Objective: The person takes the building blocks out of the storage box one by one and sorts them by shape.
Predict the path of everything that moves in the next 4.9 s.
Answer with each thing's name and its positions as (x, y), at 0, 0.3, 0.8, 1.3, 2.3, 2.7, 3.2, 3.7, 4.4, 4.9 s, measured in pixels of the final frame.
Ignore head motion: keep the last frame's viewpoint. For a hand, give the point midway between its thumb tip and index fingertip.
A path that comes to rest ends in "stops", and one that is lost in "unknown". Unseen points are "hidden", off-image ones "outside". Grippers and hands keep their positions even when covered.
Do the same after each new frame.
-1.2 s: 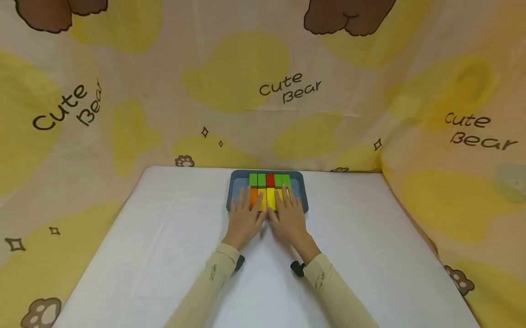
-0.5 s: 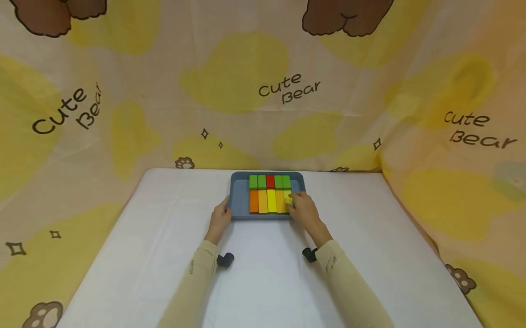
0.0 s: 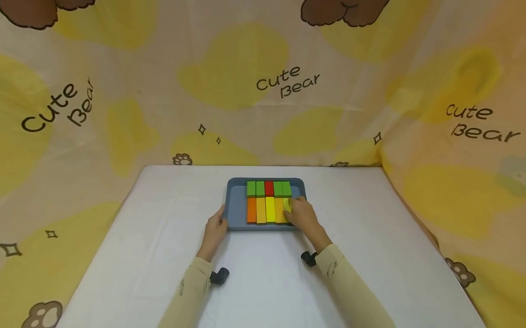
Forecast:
long lemon-yellow block: (288, 208) (287, 208) (287, 208) (287, 208) (300, 193) (323, 190) (320, 193) stops
right hand: (284, 207) (284, 208) (284, 212) (284, 212) (299, 193) (321, 192) (319, 198) (319, 199) (285, 202) (275, 213)

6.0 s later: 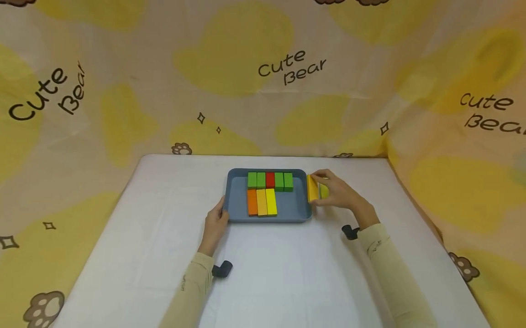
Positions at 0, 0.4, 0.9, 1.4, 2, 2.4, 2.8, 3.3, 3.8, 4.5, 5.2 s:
long amber block: (312, 189) (336, 187) stops
right hand: (308, 190) (332, 188) (331, 189) (331, 189) (331, 189) (330, 190) (312, 188) (276, 199) (266, 203) (269, 208) (268, 208)

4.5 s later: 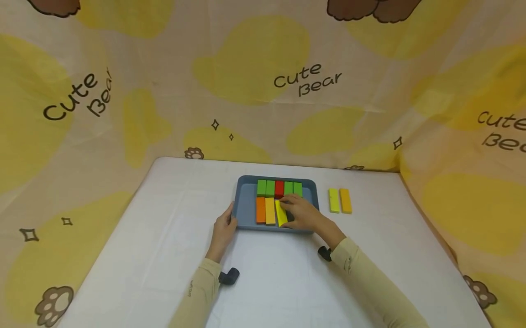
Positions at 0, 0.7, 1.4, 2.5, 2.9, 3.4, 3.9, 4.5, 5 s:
long bright yellow block: (281, 213) (281, 212) (296, 203) (357, 200) stops
right hand: (278, 216) (278, 215) (292, 205) (352, 202) (352, 203) (351, 203) (351, 199) (299, 198) (266, 210)

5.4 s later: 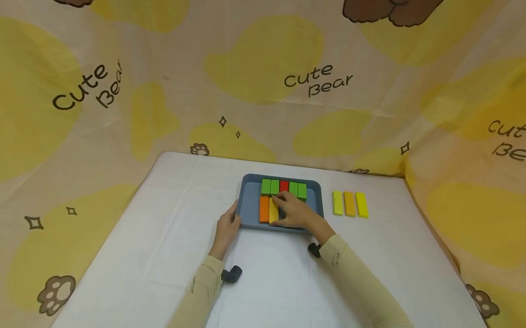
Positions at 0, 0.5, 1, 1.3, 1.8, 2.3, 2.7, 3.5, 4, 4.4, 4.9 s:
long amber block: (274, 210) (275, 211) (277, 212) (283, 210) (324, 197) (361, 199) (374, 200) stops
right hand: (269, 211) (270, 212) (271, 212) (277, 210) (319, 197) (358, 200) (371, 201) (369, 205) (371, 207) (366, 205) (320, 195)

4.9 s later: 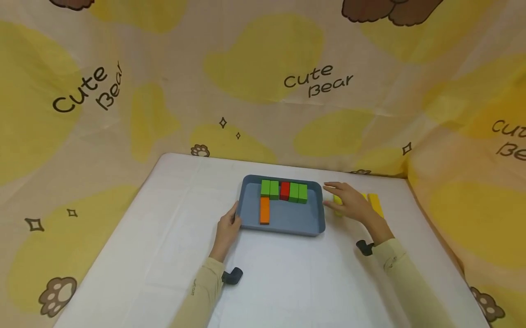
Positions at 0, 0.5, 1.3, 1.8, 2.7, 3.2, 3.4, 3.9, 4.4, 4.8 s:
long dark orange block: (265, 210) (265, 210) (268, 213) (267, 212) (273, 214) (316, 201) (343, 196) (393, 204) (392, 206) (389, 206)
right hand: (321, 196) (264, 211) (260, 214) (259, 216) (265, 214) (307, 200) (336, 194) (384, 204) stops

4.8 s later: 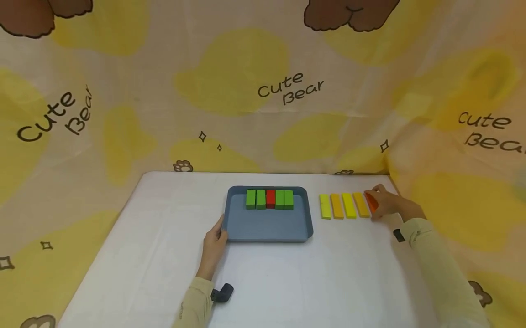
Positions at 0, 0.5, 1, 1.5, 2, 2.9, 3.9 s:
short green block: (288, 199) (288, 199) (288, 199) (288, 199) (288, 199) (287, 200) (320, 212)
right hand: (366, 206) (365, 207) (358, 194) (301, 195) (283, 199) (282, 202) (317, 213)

